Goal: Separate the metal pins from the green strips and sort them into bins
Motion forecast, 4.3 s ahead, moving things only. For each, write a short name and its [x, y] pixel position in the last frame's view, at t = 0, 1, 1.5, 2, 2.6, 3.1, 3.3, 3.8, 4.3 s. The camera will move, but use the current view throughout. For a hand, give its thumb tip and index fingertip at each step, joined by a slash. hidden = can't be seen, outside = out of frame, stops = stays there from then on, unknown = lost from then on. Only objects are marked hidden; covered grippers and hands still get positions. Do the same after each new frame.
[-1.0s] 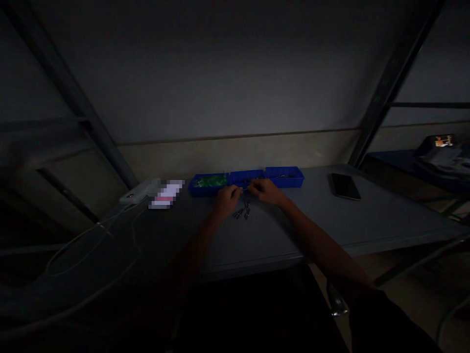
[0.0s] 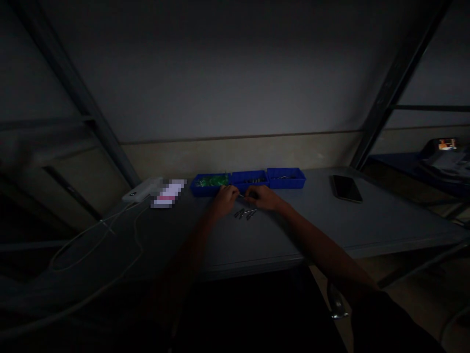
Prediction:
left hand: [238, 193]/[239, 195] [237, 186]/[241, 191] [242, 190]/[242, 191] [240, 189]/[240, 193] [243, 195]/[244, 200] [245, 203]/[245, 204] [243, 202]/[244, 205] [243, 193]/[246, 191] [245, 191]/[245, 191]
right hand: [246, 199]/[246, 197] [247, 192]/[245, 195] [250, 190]/[247, 193] [250, 190]/[248, 193] [266, 174]/[267, 180] [267, 182]/[263, 182] [256, 190]/[254, 188] [252, 193]/[251, 192] [251, 190]/[250, 192]

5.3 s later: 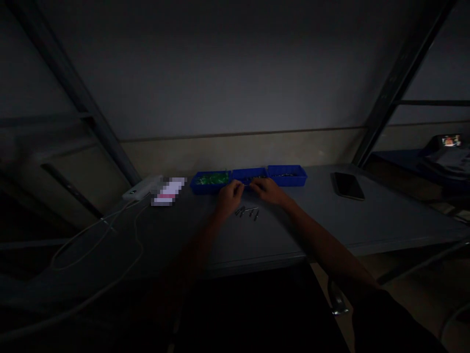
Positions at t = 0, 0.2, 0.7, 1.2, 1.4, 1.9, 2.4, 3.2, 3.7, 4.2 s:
left hand: [243, 185]/[244, 189] [243, 186]/[244, 186] [243, 185]/[244, 186] [243, 186]/[244, 186] [241, 185]/[243, 191] [241, 185]/[243, 189] [242, 185]/[243, 188] [249, 206]/[249, 208] [244, 190]/[246, 192] [242, 190]/[246, 189]
right hand: [250, 186]/[251, 191] [250, 186]/[251, 191] [250, 185]/[250, 189] [250, 185]/[249, 189] [249, 187]/[249, 188] [250, 187]/[249, 187] [250, 185]/[249, 188] [286, 168]/[288, 167] [250, 194]/[247, 195] [249, 193]/[247, 193]

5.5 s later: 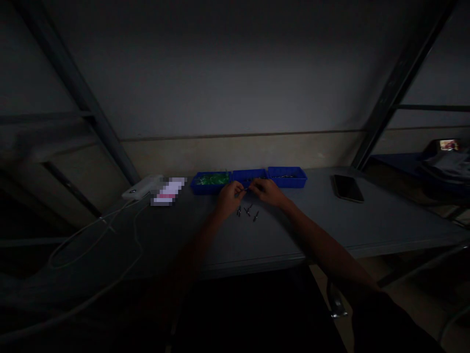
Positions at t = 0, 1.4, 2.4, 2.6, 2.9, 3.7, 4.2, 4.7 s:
small metal pin: hidden hidden hidden hidden [248, 196] [247, 190] [247, 186] hidden
left hand: [244, 192]/[243, 190] [238, 200]/[241, 200] [250, 207]/[249, 207] [249, 208]/[249, 209] [244, 198]/[247, 199] [242, 188]/[244, 190] [242, 185]/[243, 190] [245, 198]/[249, 198]
right hand: [251, 188]/[250, 190] [250, 196]/[247, 196] [286, 171]/[287, 170] [265, 177]/[265, 178] [251, 195]/[249, 196] [250, 189]/[250, 191] [249, 187]/[252, 193] [263, 179]/[262, 182]

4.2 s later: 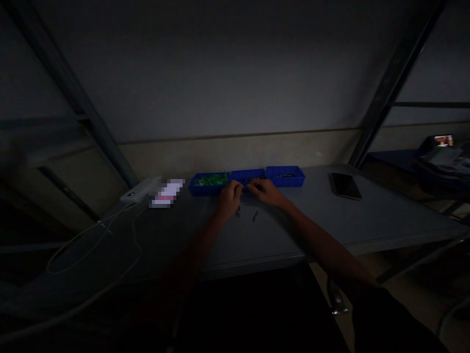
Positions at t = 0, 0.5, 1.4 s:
small metal pin: hidden [249, 208] [249, 197]
left hand: [241, 186]/[242, 190] [244, 199]/[248, 198] [243, 196]/[247, 200]
right hand: [248, 187]/[251, 193] [262, 179]/[261, 182] [258, 183]/[257, 183]

